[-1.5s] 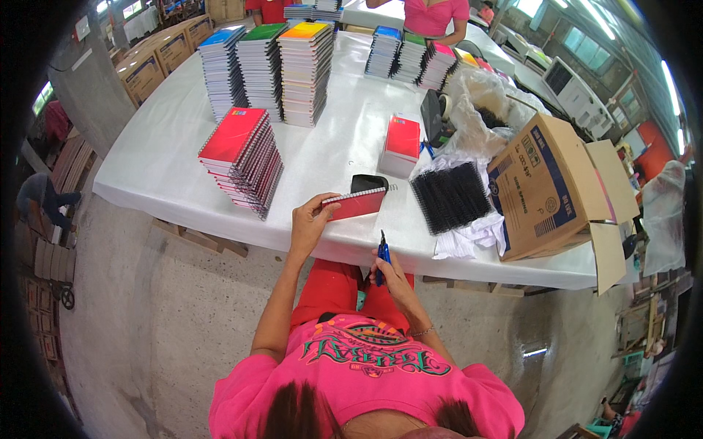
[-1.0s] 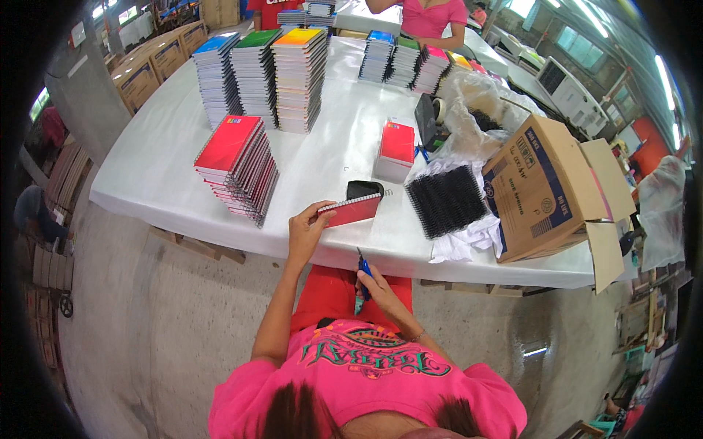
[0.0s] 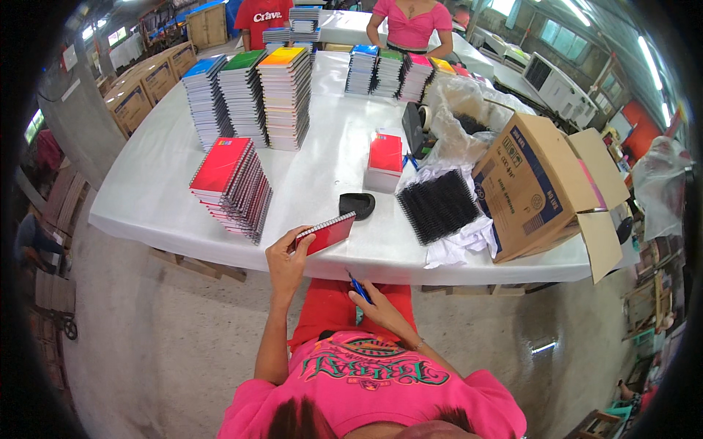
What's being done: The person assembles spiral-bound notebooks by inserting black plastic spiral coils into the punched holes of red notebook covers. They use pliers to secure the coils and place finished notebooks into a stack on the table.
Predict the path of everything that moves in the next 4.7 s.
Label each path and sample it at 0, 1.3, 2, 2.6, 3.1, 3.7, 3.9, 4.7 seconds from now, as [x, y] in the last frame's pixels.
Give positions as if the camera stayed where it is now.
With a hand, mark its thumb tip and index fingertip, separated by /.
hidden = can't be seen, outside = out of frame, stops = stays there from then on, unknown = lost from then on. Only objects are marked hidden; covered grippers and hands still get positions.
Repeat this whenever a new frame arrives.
red spiral notebook: [326, 234] [332, 236] [350, 195] [362, 201] [361, 201] [366, 194] [359, 198] [351, 205]
blue-handled pliers: [359, 289] [356, 296] [367, 233] [362, 235] [370, 239] [366, 237] [359, 241] [336, 243]
left hand: [312, 236]/[308, 227] [316, 236]/[311, 228] [333, 197]/[328, 187] [339, 202]/[336, 189] [341, 201]/[336, 188] [352, 199]/[348, 180] [341, 203]/[342, 183] [321, 218]/[328, 193]
right hand: [350, 295]/[354, 281] [348, 303]/[356, 285] [355, 249]/[369, 214] [349, 251]/[365, 213] [357, 254]/[369, 217] [355, 255]/[369, 215] [350, 256]/[363, 216] [332, 261]/[341, 221]

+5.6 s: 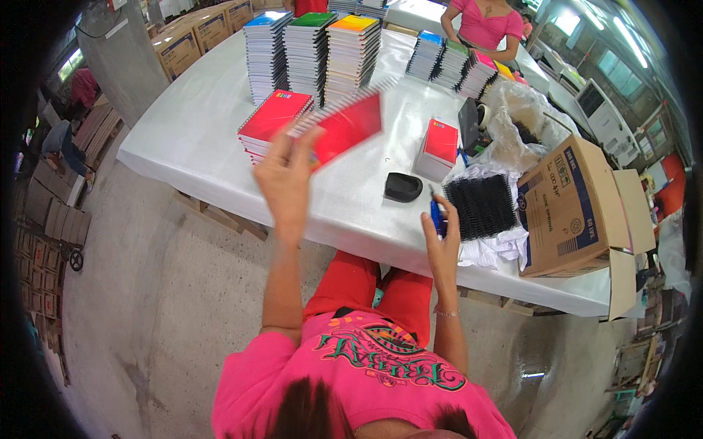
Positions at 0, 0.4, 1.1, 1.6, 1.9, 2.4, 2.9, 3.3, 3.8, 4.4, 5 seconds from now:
red spiral notebook: [341, 128] [267, 99] [269, 117] [277, 110] stops
red notebook: [442, 142] [442, 142] [442, 142] [442, 142] [442, 142] [442, 142] [442, 142] [442, 142] [442, 142] [447, 144] [405, 202]
left hand: [316, 135]/[307, 121] [238, 97]/[229, 97] [248, 110]/[239, 112] [316, 111]/[276, 69] [313, 125]/[287, 80] [311, 126]/[286, 75] [399, 205]/[397, 181] [404, 192]/[402, 179] [397, 185]/[393, 170] [394, 185]/[394, 176] [384, 215]/[403, 193]
right hand: [422, 217]/[434, 199] [422, 220]/[437, 205] [424, 220]/[439, 206] [423, 221]/[436, 207] [421, 220]/[434, 207] [417, 218]/[432, 205] [460, 171]/[468, 161] [451, 146]/[461, 149] [448, 148]/[461, 149] [448, 153]/[452, 156] [411, 214]/[407, 200]

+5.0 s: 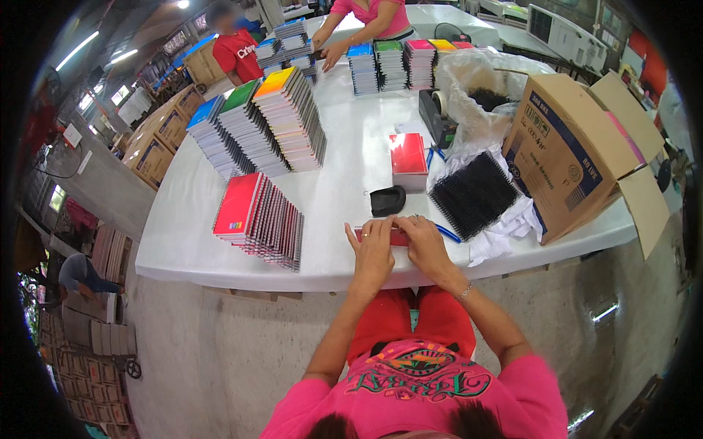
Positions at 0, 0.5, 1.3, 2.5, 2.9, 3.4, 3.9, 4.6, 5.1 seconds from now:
red notebook: [387, 235] [387, 238] [388, 236] [383, 237] [364, 239] [364, 240] [363, 242] [360, 240] [357, 239]
black spiral coil: hidden hidden hidden [526, 179] [400, 228] [404, 231] stops
left hand: [383, 246]/[392, 219] [413, 242]/[402, 225] [424, 236]/[406, 230] [419, 235]/[403, 231] [401, 238]/[391, 231] [401, 237]/[393, 231] [398, 241]/[397, 226] [399, 239]/[398, 219] [397, 238]/[398, 218]
right hand: [407, 236]/[396, 225] [504, 200]/[509, 189] [509, 197]/[514, 192] [537, 174]/[534, 168] [414, 227]/[411, 220] [411, 232]/[406, 228] [410, 241]/[408, 237] [406, 236]/[409, 228] [405, 235]/[407, 230]

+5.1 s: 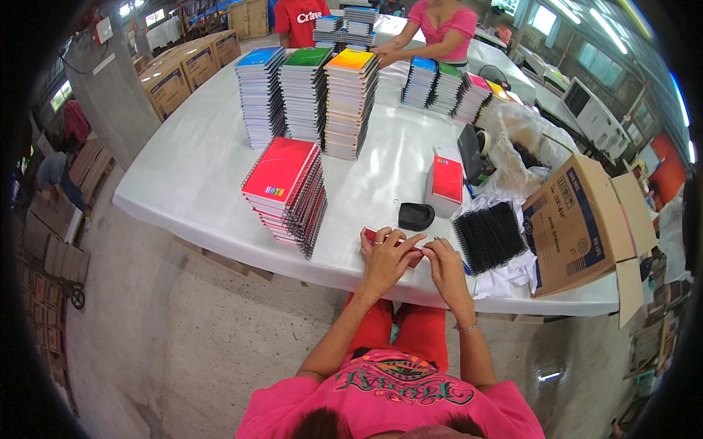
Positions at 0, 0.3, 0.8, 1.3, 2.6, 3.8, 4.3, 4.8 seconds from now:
black rubber pad: [416, 216] [416, 216] [416, 216] [412, 213] [420, 253] [415, 248] [407, 234] [396, 233]
red notebook: [393, 246] [394, 247] [391, 248] [374, 242] [385, 249] stops
black spiral coil: [425, 250] [421, 251] [425, 253] [418, 264] [420, 273] [421, 268] [414, 261] [407, 261]
left hand: [416, 254]/[423, 236] [410, 254]/[413, 229] [401, 253]/[383, 232] [384, 251]/[366, 226] [399, 263]/[361, 203] [392, 253]/[377, 213] [388, 249]/[376, 212] [384, 250]/[376, 213]
right hand: [426, 253]/[428, 249] [421, 253]/[422, 247] [416, 239]/[411, 233] [398, 227]/[413, 211] [421, 263]/[428, 256] [419, 250]/[416, 248] [410, 244]/[410, 243] [397, 244]/[400, 242]

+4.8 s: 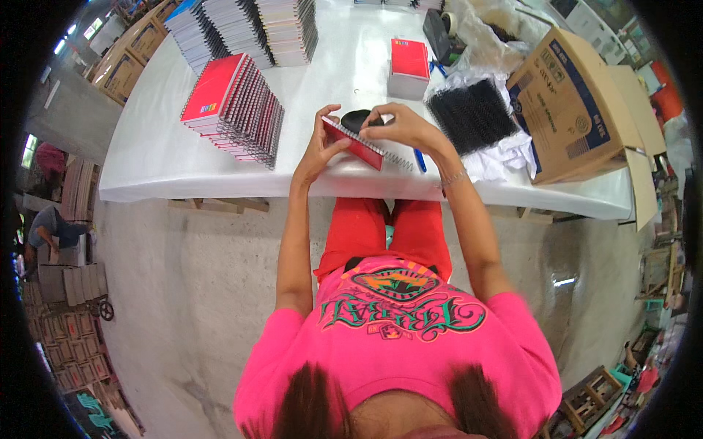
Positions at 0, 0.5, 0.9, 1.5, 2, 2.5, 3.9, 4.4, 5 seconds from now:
blue-handled pliers: [420, 159] [420, 159] [420, 159] [420, 159] [420, 159] [423, 137] [347, 170] [354, 174] [426, 125]
black rubber pad: [360, 121] [356, 119] [357, 113] [365, 117] [398, 119] stops
red notebook: [354, 145] [357, 146] [360, 144] [371, 144] [371, 133] [369, 137] [366, 138] [367, 138] [224, 65]
black spiral coil: [380, 150] [375, 147] [376, 138] [372, 134] [370, 123] [367, 124] [360, 127] [362, 130] [206, 37]
left hand: [352, 142]/[337, 107] [358, 143]/[343, 103] [356, 137]/[343, 104] [354, 131]/[340, 104] [352, 133]/[345, 120] [350, 136]/[341, 131] [340, 149]/[340, 137] [341, 156]/[343, 143] [180, 79]/[171, 63]
right hand: [364, 133]/[369, 131] [367, 127]/[370, 129] [359, 119]/[363, 125] [374, 95]/[363, 107] [421, 113]/[427, 102] [420, 150]/[434, 122] [354, 192]/[354, 154] [376, 171]/[349, 159] [420, 135]/[433, 118]

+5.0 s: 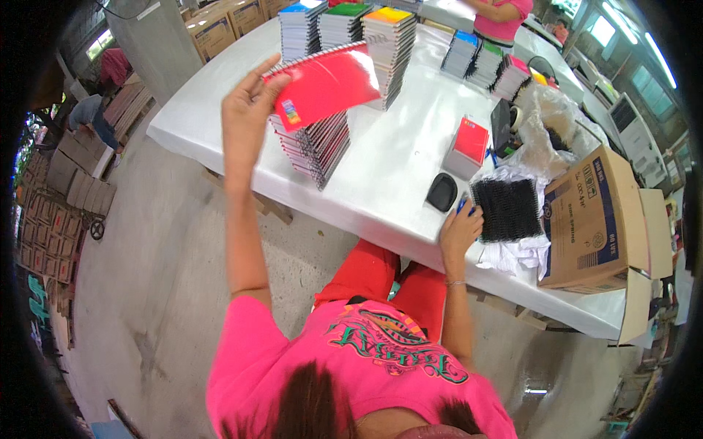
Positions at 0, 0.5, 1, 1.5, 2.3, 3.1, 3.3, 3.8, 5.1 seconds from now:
blue-handled pliers: [464, 204] [459, 208] [458, 209] [459, 208] [457, 208] [458, 209] [458, 208] [463, 203] [470, 223]
red notebook: [324, 86] [289, 67] [307, 95] stops
black spiral coil: [321, 54] [306, 52] [320, 96] stops
red notebook: [471, 140] [471, 140] [471, 140] [471, 140] [471, 140] [471, 140] [471, 140] [471, 140] [413, 179]
left hand: [285, 77]/[279, 58] [282, 31]/[301, 28] [340, 70]/[348, 85] [335, 78]/[345, 89] [337, 117]/[316, 61] [336, 116]/[313, 62] [331, 116]/[312, 62] [339, 112]/[320, 55] [405, 193]/[405, 172]
right hand: [453, 211]/[470, 200] [448, 211]/[464, 200] [447, 211]/[462, 200] [446, 212]/[462, 201] [445, 210]/[461, 199] [446, 208]/[462, 198] [446, 208]/[461, 198] [452, 207]/[463, 197] [439, 188]/[439, 175]

